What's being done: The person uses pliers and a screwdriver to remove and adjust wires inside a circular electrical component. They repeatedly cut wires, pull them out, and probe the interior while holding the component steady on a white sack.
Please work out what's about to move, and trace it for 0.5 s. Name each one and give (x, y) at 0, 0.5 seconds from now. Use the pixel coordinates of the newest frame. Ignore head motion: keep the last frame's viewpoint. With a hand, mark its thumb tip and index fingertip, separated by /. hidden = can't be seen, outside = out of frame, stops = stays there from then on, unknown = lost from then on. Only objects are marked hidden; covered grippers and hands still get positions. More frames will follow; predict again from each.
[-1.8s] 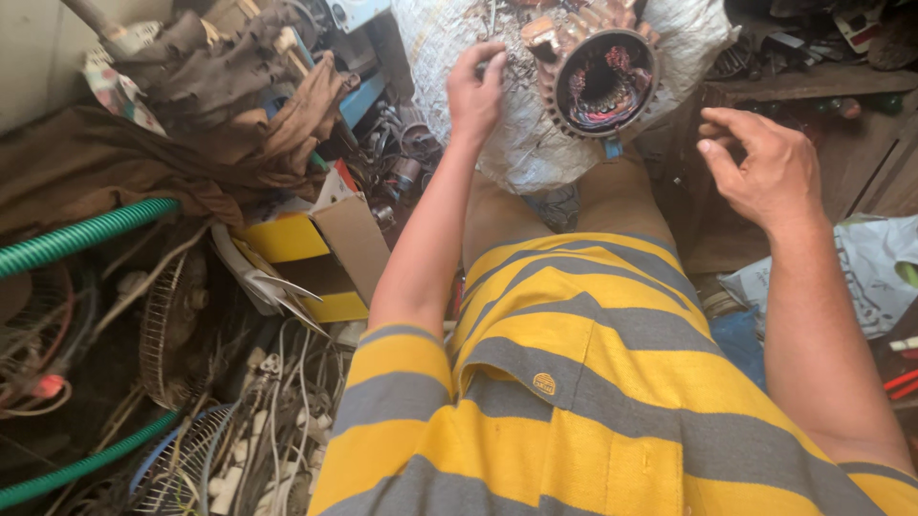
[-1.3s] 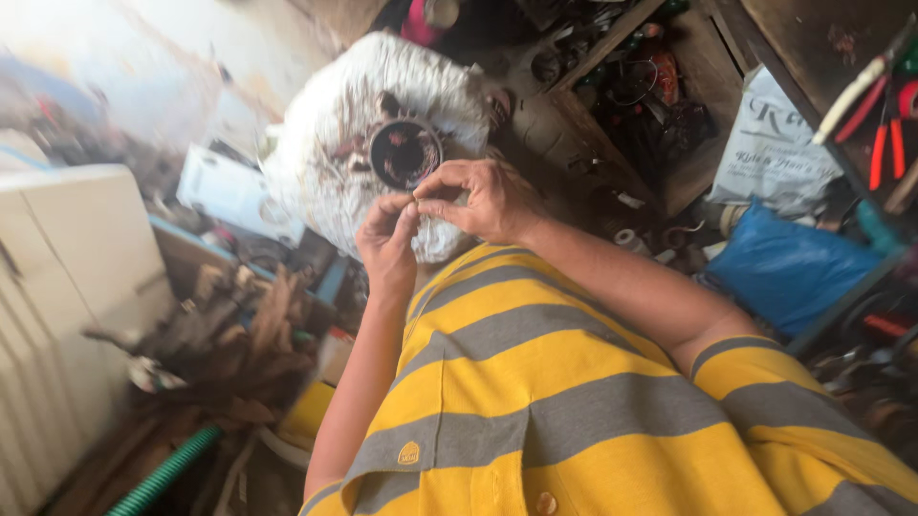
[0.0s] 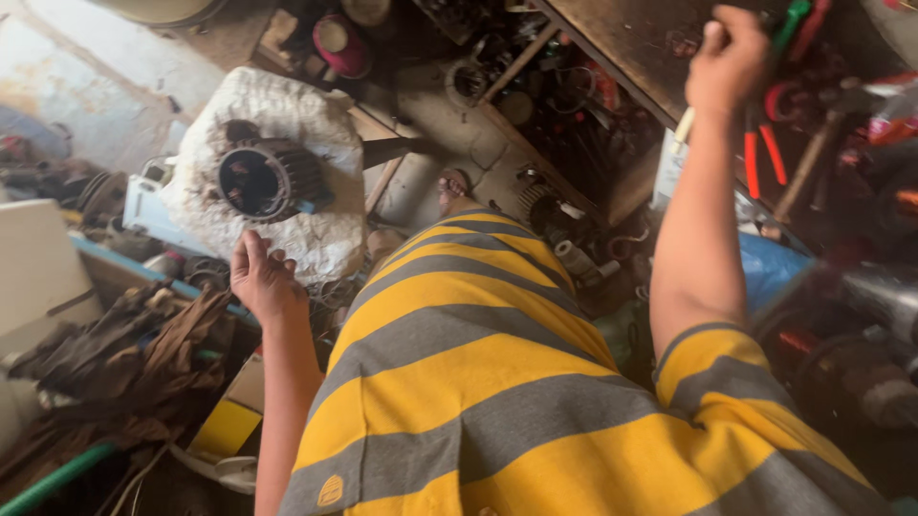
left hand: (249, 237)/(255, 237) (318, 150)/(311, 133)
right hand: (716, 22)/(722, 1) (412, 197)/(393, 161)

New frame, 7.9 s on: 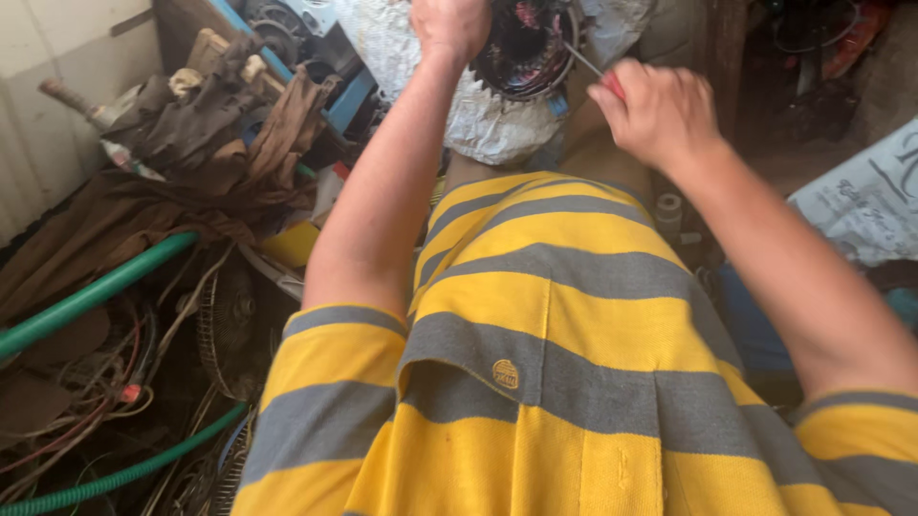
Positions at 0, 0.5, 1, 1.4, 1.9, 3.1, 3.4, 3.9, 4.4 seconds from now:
round motor housing with copper windings: hidden hidden (526, 54) (521, 25) (515, 36) (516, 44) (517, 41) (511, 62) (511, 62)
red-handled screwdriver: (602, 77) (567, 101) (627, 115) hidden hidden (597, 59) (638, 111) (614, 123) (571, 114)
right hand: (596, 94)/(622, 98) (571, 118)/(592, 123) (599, 120)/(634, 124) (543, 41)/outside (502, 12)/outside (556, 81)/(596, 37) (597, 125)/(625, 126) (605, 138)/(617, 112) (573, 132)/(579, 109)

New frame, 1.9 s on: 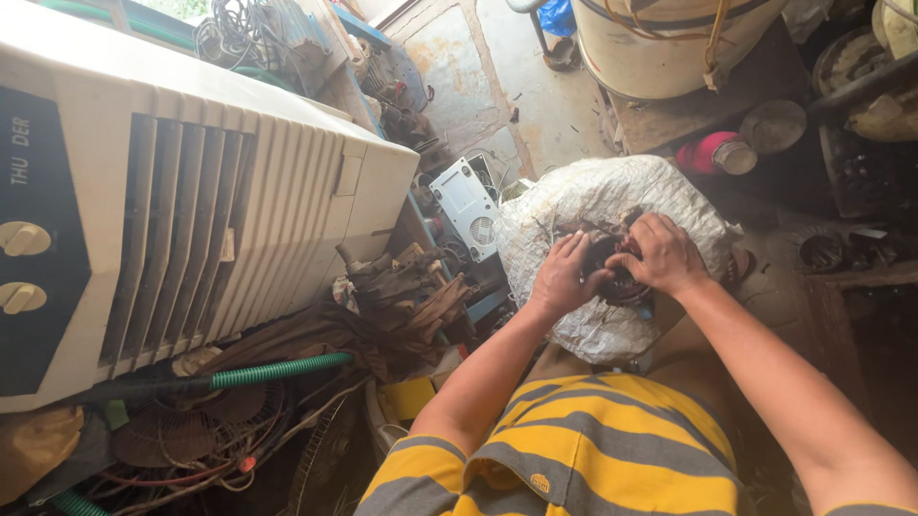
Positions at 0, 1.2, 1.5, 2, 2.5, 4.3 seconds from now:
red-handled screwdriver: hidden (683, 297) (730, 348) (703, 346) (660, 326) (671, 281)
left hand: (610, 276)/(586, 232) (604, 281)/(579, 224) (605, 274)/(585, 223) (584, 298)/(570, 259) (581, 304)/(577, 286) (604, 316)/(596, 299)
right hand: (611, 261)/(636, 241) (650, 307)/(682, 284) (692, 353)/(721, 361) (695, 356)/(706, 340) (662, 340)/(667, 324) (689, 292)/(697, 293)

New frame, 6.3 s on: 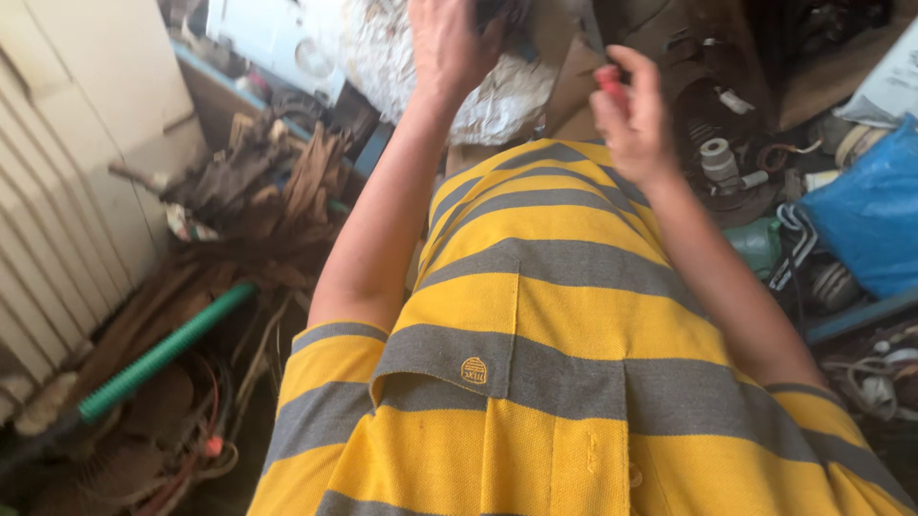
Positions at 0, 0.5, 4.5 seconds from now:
round motor housing with copper windings: (499, 17) outside outside
red-handled screwdriver: (607, 75) outside hidden
left hand: (500, 18)/outside outside (480, 2)/outside
right hand: (604, 95)/(615, 59) outside unknown

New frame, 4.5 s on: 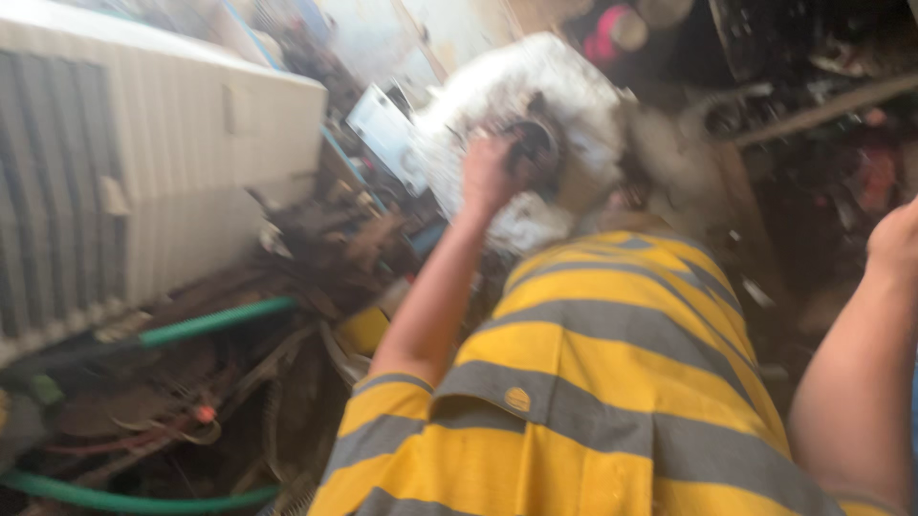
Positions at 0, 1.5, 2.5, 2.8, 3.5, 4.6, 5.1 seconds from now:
left hand: (525, 163)/(520, 136) (551, 169)/(537, 149) (528, 140)/(524, 134) (534, 145)/(525, 139) (545, 165)/(530, 137) (530, 172)/(502, 137) (541, 167)/(525, 108)

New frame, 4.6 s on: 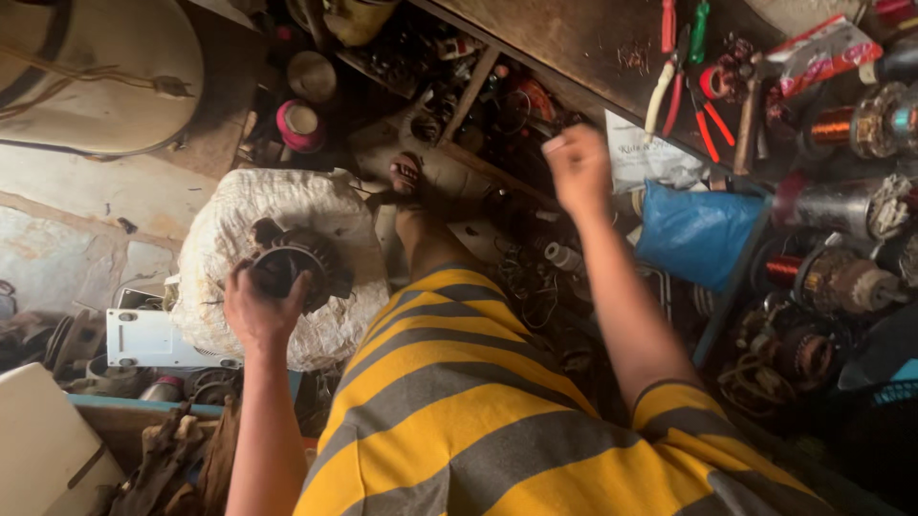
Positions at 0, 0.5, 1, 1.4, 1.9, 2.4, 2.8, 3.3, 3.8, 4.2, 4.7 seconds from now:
round motor housing with copper windings: (291, 272) (295, 256) (309, 262) (299, 270) (297, 266) (299, 261) (298, 268) (301, 259) stops
pliers with red and white handles: (670, 83) (576, 139) (473, 201) (385, 254) (309, 307) (329, 281) (337, 288) (343, 269) (332, 295) (324, 296) (334, 288)
left hand: (310, 276)/(261, 269) (316, 265)/(260, 231) (311, 252)/(272, 236) (308, 296)/(272, 273) (330, 300)/(284, 269) (316, 294)/(305, 275) (328, 293)/(256, 275) (333, 292)/(240, 274) (336, 291)/(242, 272) (337, 303)/(242, 275) (333, 306)/(242, 275)

